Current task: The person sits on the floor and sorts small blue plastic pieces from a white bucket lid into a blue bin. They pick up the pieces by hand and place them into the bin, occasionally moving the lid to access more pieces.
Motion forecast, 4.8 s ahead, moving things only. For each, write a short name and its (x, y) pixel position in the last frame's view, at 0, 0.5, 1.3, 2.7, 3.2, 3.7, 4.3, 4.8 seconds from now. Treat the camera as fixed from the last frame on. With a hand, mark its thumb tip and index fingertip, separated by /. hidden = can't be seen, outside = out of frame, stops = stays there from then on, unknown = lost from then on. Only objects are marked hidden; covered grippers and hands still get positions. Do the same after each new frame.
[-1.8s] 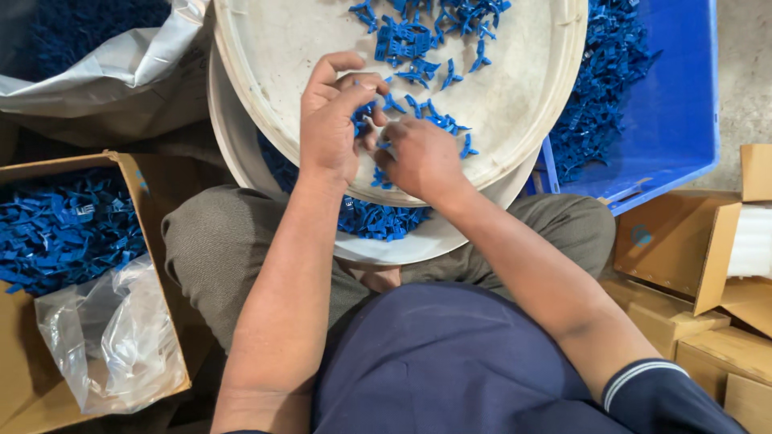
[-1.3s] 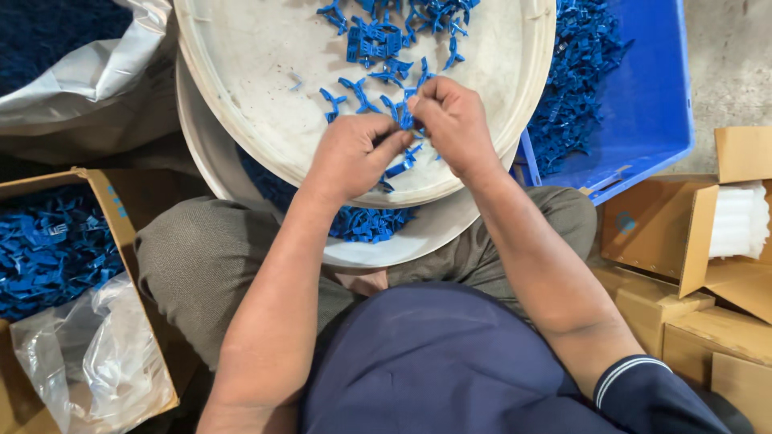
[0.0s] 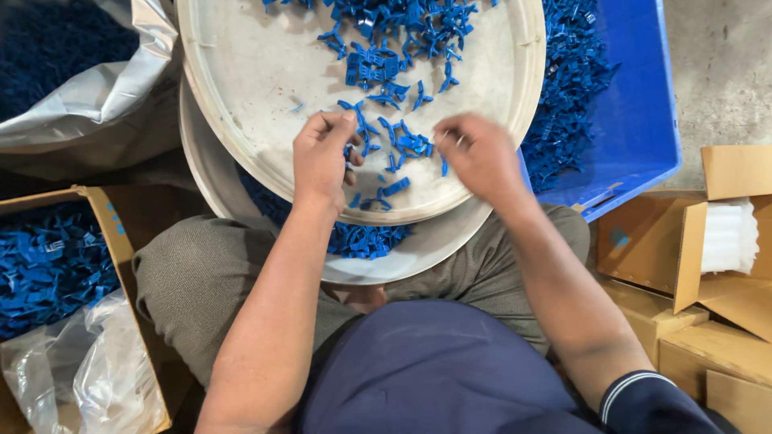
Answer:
handful of blue plastic pieces: (347, 153) (360, 151) (339, 148) (306, 134) (329, 149) (302, 128) (338, 153) (352, 164)
small heap of blue plastic pieces: (413, 145) (413, 145) (413, 145) (409, 183) (459, 187) (433, 164) (448, 165) (448, 165)
left hand: (351, 115)/(350, 127) (363, 125)/(360, 133) (329, 112)/(332, 120) (299, 97)/(300, 103) (326, 115)/(324, 118) (322, 110)/(319, 113) (324, 111)/(338, 123) (366, 132)/(361, 124)
right hand: (437, 138)/(440, 128) (398, 169)/(399, 153) (399, 180)/(412, 174) (400, 193)/(409, 180) (404, 123)/(410, 88) (430, 167)/(427, 150) (372, 150)/(379, 134) (418, 137)/(427, 132)

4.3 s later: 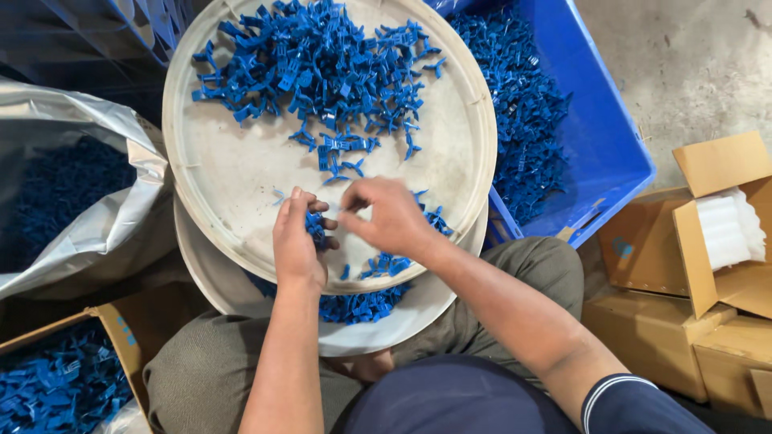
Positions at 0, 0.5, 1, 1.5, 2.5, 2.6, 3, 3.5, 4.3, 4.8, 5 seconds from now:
handful of blue plastic pieces: (315, 227) (329, 234) (291, 216) (299, 216) (321, 222) (317, 227) (306, 221) (322, 226) (312, 216) stops
left hand: (296, 193)/(311, 199) (336, 204)/(332, 197) (307, 198)/(302, 189) (311, 197)/(311, 195) (301, 191)/(319, 195) (301, 191)/(312, 199) (294, 195)/(297, 197) (314, 193)/(315, 193) (296, 183)/(301, 188) (262, 185)/(298, 179) (286, 180)/(301, 181)
right hand: (344, 219)/(348, 204) (385, 198)/(393, 191) (357, 217)/(371, 205) (389, 167)/(395, 160) (360, 174)/(361, 167) (375, 137)/(376, 130) (350, 191)/(356, 177) (413, 144)/(416, 137) (356, 244)/(366, 239) (330, 144)/(327, 130) (306, 145)/(295, 116)

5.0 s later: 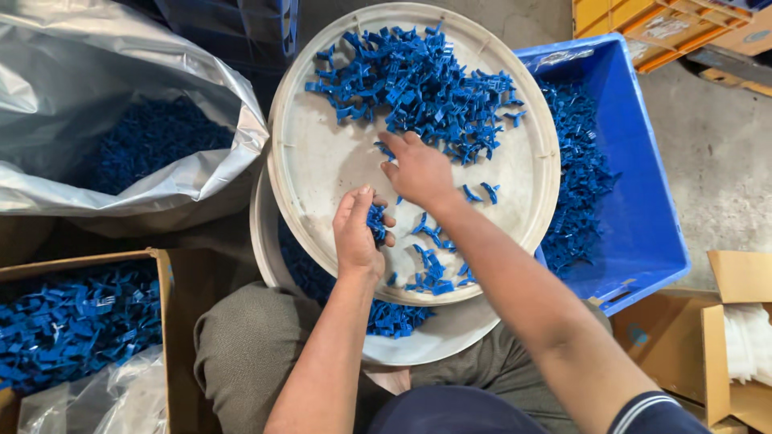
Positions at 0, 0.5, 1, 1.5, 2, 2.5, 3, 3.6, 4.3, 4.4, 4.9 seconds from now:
handful of blue plastic pieces: (376, 222) (388, 222) (382, 222) (368, 215) (362, 198) (348, 190) (341, 189) (343, 188) (339, 191) stops
small heap of blue plastic pieces: (446, 242) (446, 242) (446, 242) (469, 240) (420, 259) (394, 301) (394, 301) (394, 301) (394, 301) (394, 301) hidden
left hand: (364, 188)/(373, 193) (379, 193)/(394, 203) (396, 202)/(389, 201) (373, 193)/(370, 191) (368, 180)/(369, 183) (361, 172)/(358, 172) (354, 171)/(350, 172) (357, 171)/(355, 173) (356, 175)/(352, 177) (356, 175)/(352, 176) (402, 195)/(391, 186)
right hand: (384, 164)/(383, 138) (401, 218)/(406, 205) (457, 191)/(459, 191) (449, 208)/(454, 187) (423, 274)/(418, 234) (431, 309)/(415, 275) (376, 271)/(373, 241) (429, 297)/(422, 289) (417, 268)/(421, 250) (418, 277)/(422, 259) (389, 305)/(382, 287)

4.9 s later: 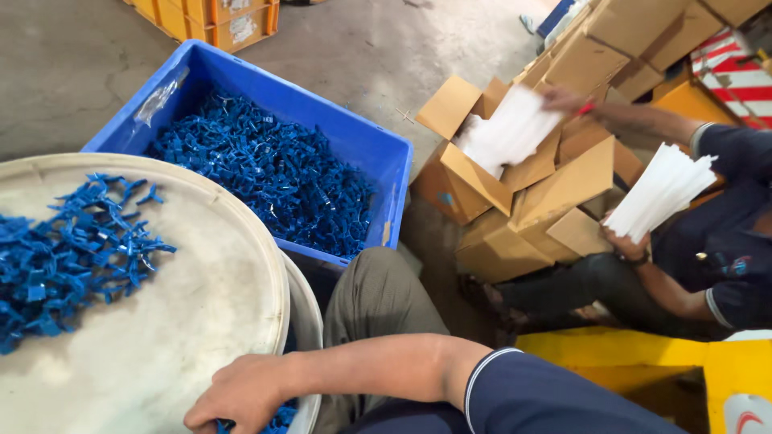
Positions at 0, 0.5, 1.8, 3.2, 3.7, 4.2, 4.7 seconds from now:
handful of blue plastic pieces: outside outside outside (131, 432) outside hidden hidden
batch of blue three-pronged plastic pieces: hidden hidden (120, 226) (114, 341) stops
left hand: (121, 349)/(96, 356) outside outside (159, 413)/(144, 425) (110, 414)/(116, 426) unknown
right hand: outside (274, 432)/outside (126, 241)/(94, 183) (203, 375)/(191, 369) (206, 316)/(212, 306) (213, 333)/(197, 320) (168, 333)/(139, 318)

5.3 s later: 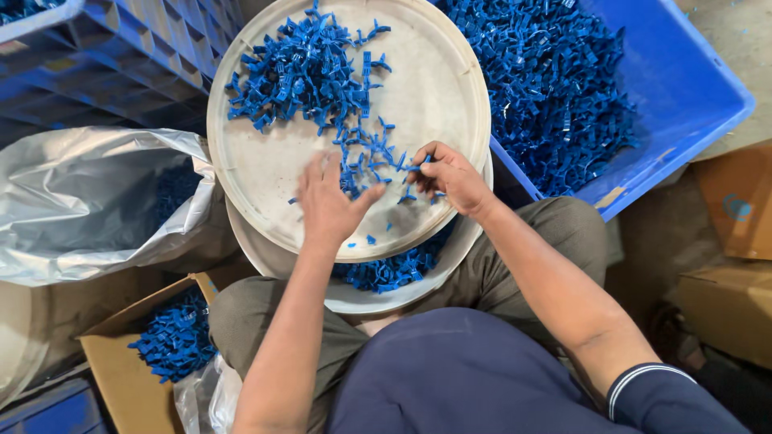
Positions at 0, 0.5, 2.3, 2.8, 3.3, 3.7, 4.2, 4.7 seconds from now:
batch of blue three-pronged plastic pieces: (365, 160) (424, 154) (424, 154) (424, 154) (424, 154) (379, 161) (397, 169) (397, 169)
left hand: (378, 192)/(347, 167) (388, 226)/(378, 230) unknown
right hand: (425, 169)/(418, 165) (393, 211)/(388, 199) (409, 165)/(412, 160) (428, 222)/(427, 205) (440, 160)/(446, 146) (350, 173)/(348, 157) (352, 202)/(349, 193) (356, 186)/(355, 174)

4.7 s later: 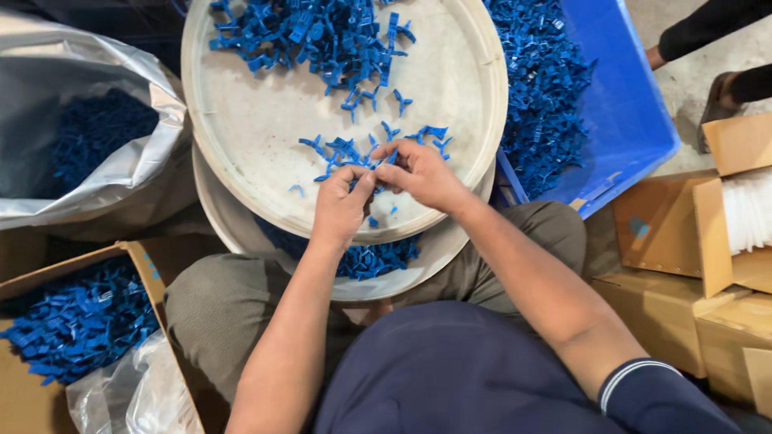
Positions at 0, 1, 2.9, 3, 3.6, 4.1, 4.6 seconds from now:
batch of blue three-pronged plastic pieces: (368, 148) (368, 148) (368, 148) (368, 148) (368, 148) (368, 148) (399, 158)
handful of blue plastic pieces: hidden hidden hidden hidden (335, 179) (368, 188) hidden
left hand: (371, 176)/(374, 184) (383, 181)/(363, 165) (420, 164)/(414, 165) (414, 163)/(409, 163) (326, 147)/(334, 160) (392, 179)/(389, 187) (404, 192)/(391, 195)
right hand: (378, 170)/(374, 156) (399, 167)/(402, 165) (416, 186)/(408, 180) unknown

